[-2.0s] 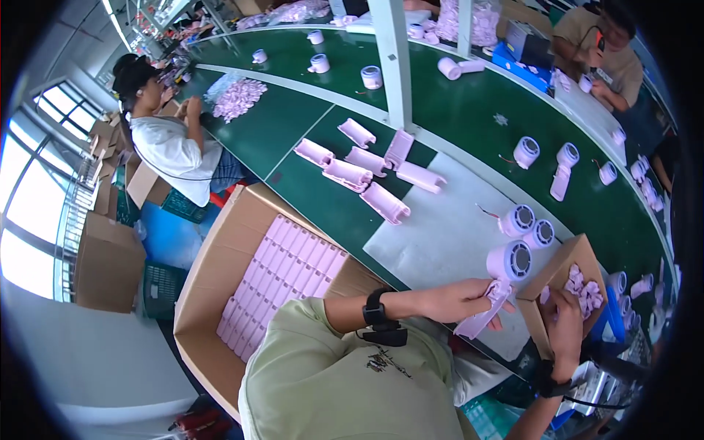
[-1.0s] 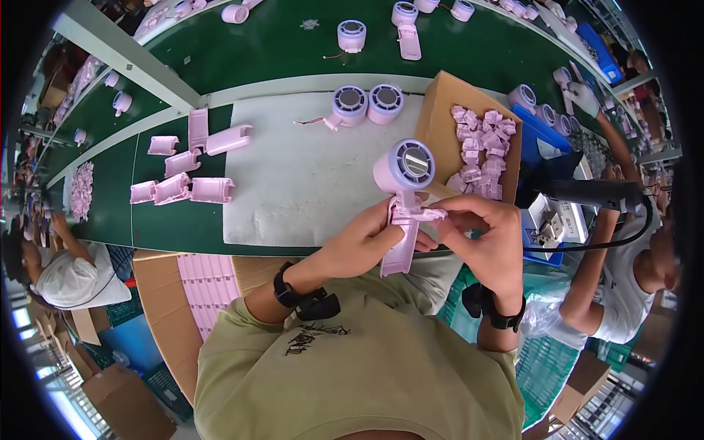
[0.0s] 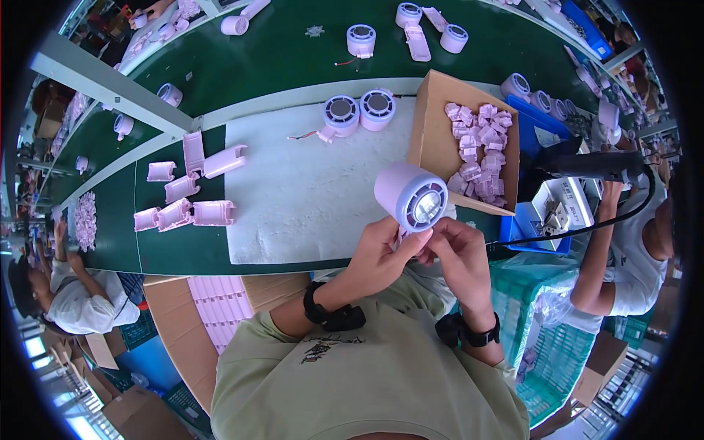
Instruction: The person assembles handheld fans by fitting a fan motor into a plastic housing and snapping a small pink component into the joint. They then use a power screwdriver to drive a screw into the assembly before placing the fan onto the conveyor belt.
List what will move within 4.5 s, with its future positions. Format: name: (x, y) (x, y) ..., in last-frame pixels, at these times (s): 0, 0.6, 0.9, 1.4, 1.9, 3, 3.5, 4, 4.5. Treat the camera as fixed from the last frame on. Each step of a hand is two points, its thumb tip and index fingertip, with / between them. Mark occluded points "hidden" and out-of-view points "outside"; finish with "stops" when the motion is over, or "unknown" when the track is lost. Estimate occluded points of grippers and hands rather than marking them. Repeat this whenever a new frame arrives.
lilac round fan motor: (411, 197) (403, 198) (365, 207) (271, 193) (289, 201) (294, 190) (294, 189) (287, 183) (271, 184)
pink handle housing: (409, 242) (413, 261) (399, 255) (310, 235) (310, 240) (318, 234) (319, 237) (320, 237) (311, 234)
black power screwdriver: (588, 166) (588, 166) (588, 166) (588, 166) (588, 166) (588, 166) (588, 166) (588, 166) (617, 189)
small gray scrap: (315, 31) (315, 31) (315, 31) (315, 31) (362, 50) hidden hidden hidden hidden
left hand: (422, 240)/(428, 230) (412, 232)/(427, 230) (403, 219)/(422, 204) (297, 199)/(314, 205) (312, 206)/(327, 213) (318, 201)/(332, 209) (319, 202)/(332, 209) (316, 198)/(326, 203) (297, 195)/(310, 199)
right hand: (427, 237)/(422, 243) (423, 235)/(400, 239) (407, 232)/(393, 238) (359, 22)/(369, 17) (359, 49)/(364, 38) (246, 66)/(240, 62) outside (427, 145)/(431, 145) (597, 164)/(639, 198)

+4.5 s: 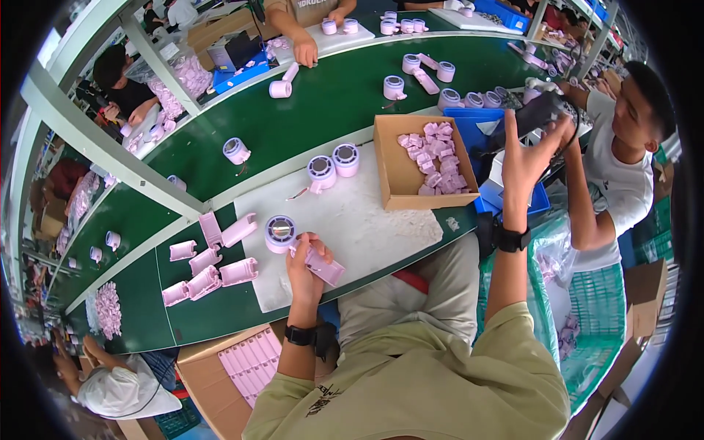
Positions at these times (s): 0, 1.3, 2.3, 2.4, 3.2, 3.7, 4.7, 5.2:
lilac round fan motor: (280, 233) (431, 202) (426, 205) (422, 205) (401, 188) (257, 118) (301, 104) (301, 104)
pink handle housing: (322, 265) (434, 256) (432, 270) (431, 268) (409, 245) (258, 155) (281, 136) (281, 136)
small pink joint component: (309, 255) (434, 244) (431, 247) (429, 246) (408, 230) hidden hidden (285, 122)
black power screwdriver: (530, 117) (570, 169) (510, 207) (505, 205) (522, 197) (509, 117) stops
lilac round fan motor: (393, 87) (393, 87) (393, 87) (393, 87) (393, 87) (393, 87) (393, 87) (431, 86)
left hand: (303, 236)/(314, 238) (435, 227)/(448, 241) (436, 221)/(453, 236) (433, 221)/(451, 236) (412, 208)/(420, 221) (265, 134)/(261, 141) (255, 152)/(253, 153) (315, 246)/(307, 225)
right hand: (515, 113)/(564, 112) (553, 160)/(551, 158) (553, 211)/(541, 183) (546, 209)/(530, 187) (552, 229)/(541, 189) (484, 214)/(516, 186) (297, 226)/(269, 196) (321, 101)/(306, 85)

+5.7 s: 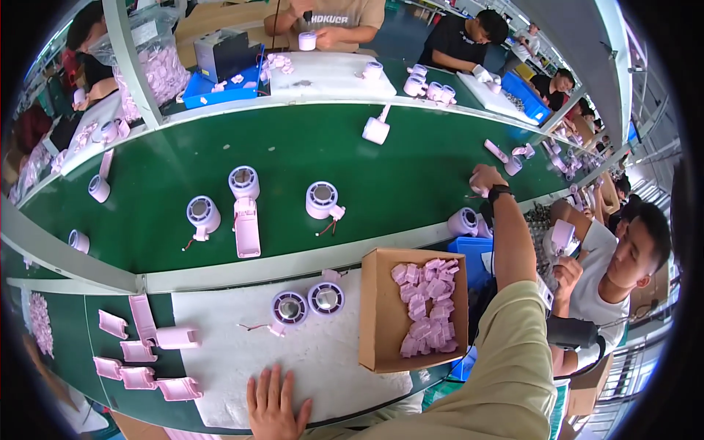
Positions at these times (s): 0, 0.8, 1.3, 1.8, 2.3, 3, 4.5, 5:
lilac round fan motor: (480, 185) (304, 370) (334, 364) (345, 397) (308, 379) (322, 377) (341, 398) (332, 408)
pink handle housing: (179, 388) (179, 388) (264, 420) (329, 435) (309, 428) (338, 427) (374, 435) outside
small pink joint component: hidden hidden hidden hidden hidden (425, 315) (373, 424) (353, 430)
left hand: (308, 402)/(295, 374) (186, 384)/(174, 366) (291, 416)/(279, 402) (338, 411)/(353, 418) (295, 404)/(333, 392) (337, 413)/(353, 385) (360, 420)/(379, 397) (311, 413)/(341, 393)
right hand: (468, 181)/(474, 171) (291, 386)/(304, 360) (330, 392)/(340, 352) (355, 420)/(348, 392) (402, 371)/(407, 354) (424, 328)/(426, 313) (367, 415)/(348, 422) (531, 319)/(559, 315)

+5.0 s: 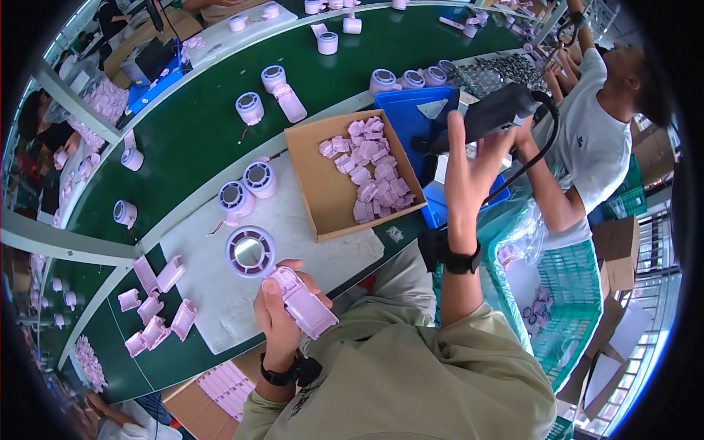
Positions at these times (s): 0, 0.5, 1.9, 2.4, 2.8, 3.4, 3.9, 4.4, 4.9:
black power screwdriver: (487, 117) (543, 184) (330, 320) (403, 317) (509, 229) (396, 171) stops
lilac round fan motor: (251, 252) (313, 235) (295, 209) (308, 210) (238, 165) (187, 131) (164, 164) stops
pink handle housing: (306, 306) (329, 301) (337, 277) (343, 276) (272, 234) (204, 163) (193, 175) stops
small pink joint component: (288, 283) (324, 274) (319, 245) (325, 246) (255, 202) (196, 148) (181, 168) stops
lilac round fan motor: (260, 178) (260, 178) (260, 178) (260, 178) (260, 178) (260, 178) (264, 174) (282, 246) (273, 241)
pink handle housing: (184, 319) (184, 319) (184, 319) (184, 319) (184, 319) (184, 319) (184, 319) (191, 312) (221, 315)
left hand: (259, 282)/(293, 263) (298, 267)/(333, 263) (305, 236)/(340, 221) (318, 238)/(341, 225) (268, 188)/(283, 188) (207, 152)/(198, 154) (187, 312)/(171, 289) (201, 315)/(192, 304) (242, 316)/(239, 306)
right hand: (455, 123)/(495, 114) (529, 168)/(526, 159) (483, 264)/(446, 192) (499, 255)/(463, 222) (521, 204)/(506, 175) (447, 211)/(480, 192) (264, 181)/(248, 151) (298, 260)/(268, 246) (294, 253)/(258, 237)

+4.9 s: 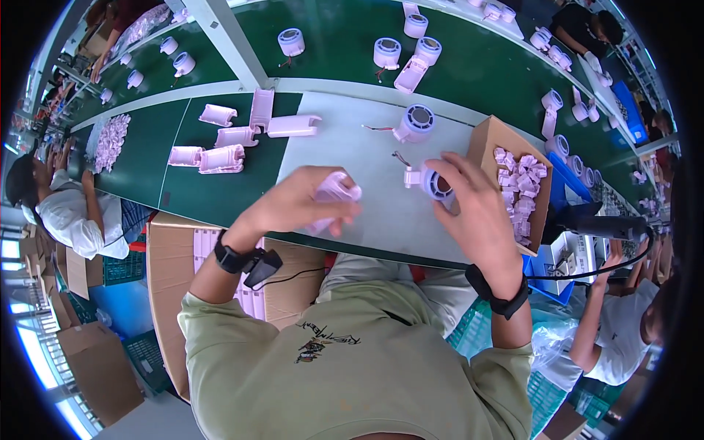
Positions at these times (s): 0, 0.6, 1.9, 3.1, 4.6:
black power screwdriver: (603, 225) (603, 225) (603, 225) (603, 225) (588, 306)
lilac round fan motor: (437, 180) (439, 206) (452, 193) (441, 212) (495, 218)
pink handle housing: (333, 198) (407, 249) (441, 263) (462, 262) (468, 281)
small pink joint component: hidden hidden (452, 224) (449, 244) (467, 263)
left hand: (356, 215)/(353, 204) (429, 245)/(434, 250) (438, 250)/(453, 236) (457, 235)/(474, 222) (484, 244)/(486, 258)
right hand: (444, 204)/(436, 167) (489, 221)/(482, 186) (460, 252)/(463, 237) (447, 253)/(426, 255) (614, 344)/(616, 326)

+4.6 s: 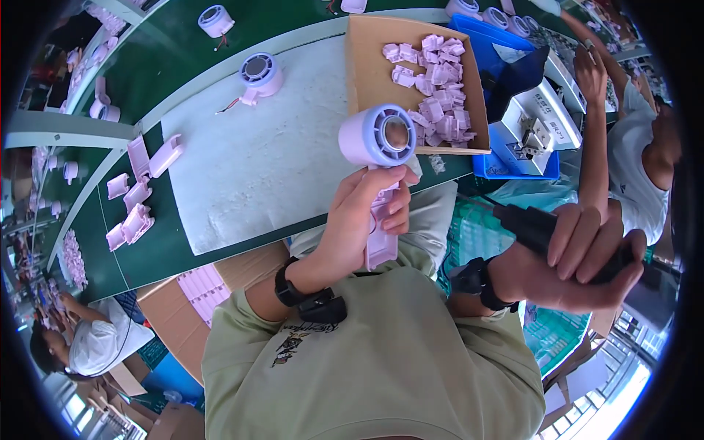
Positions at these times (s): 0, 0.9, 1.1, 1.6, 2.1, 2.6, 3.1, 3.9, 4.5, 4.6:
black power screwdriver: (577, 247) (543, 266) (542, 253) (609, 171) (559, 46) stops
lilac round fan motor: (377, 136) (394, 149) (388, 140) (219, 14) (194, 4) stops
pink handle housing: (382, 233) (393, 249) (390, 244) (206, 92) (197, 31) stops
small pink joint component: (384, 201) (405, 212) (402, 205) hidden hidden hidden hidden hidden hidden hidden
lilac round fan motor: outside outside outside outside outside outside outside (339, 147) (350, 159) (350, 158)
pink handle housing: (166, 155) (166, 155) (166, 155) (166, 155) (166, 155) (166, 155) (189, 167) (312, 221) (319, 227) (318, 227)
left hand: (394, 170)/(411, 182) (416, 184)/(428, 195) (414, 173)/(426, 185) (230, 39)/(245, 47) (217, 44)/(198, 42) (176, 177)/(162, 152) (190, 171)/(193, 132) (322, 183)/(344, 193) (350, 208)/(354, 219) (346, 206)/(351, 216)
right hand: (640, 263)/(637, 234) (586, 298)/(581, 253) (583, 289)/(578, 238) (602, 157)/(599, 135) (419, 105)/(462, 56) outside outside (353, 155)/(347, 104) (346, 190)/(320, 144) (347, 186)/(323, 137)

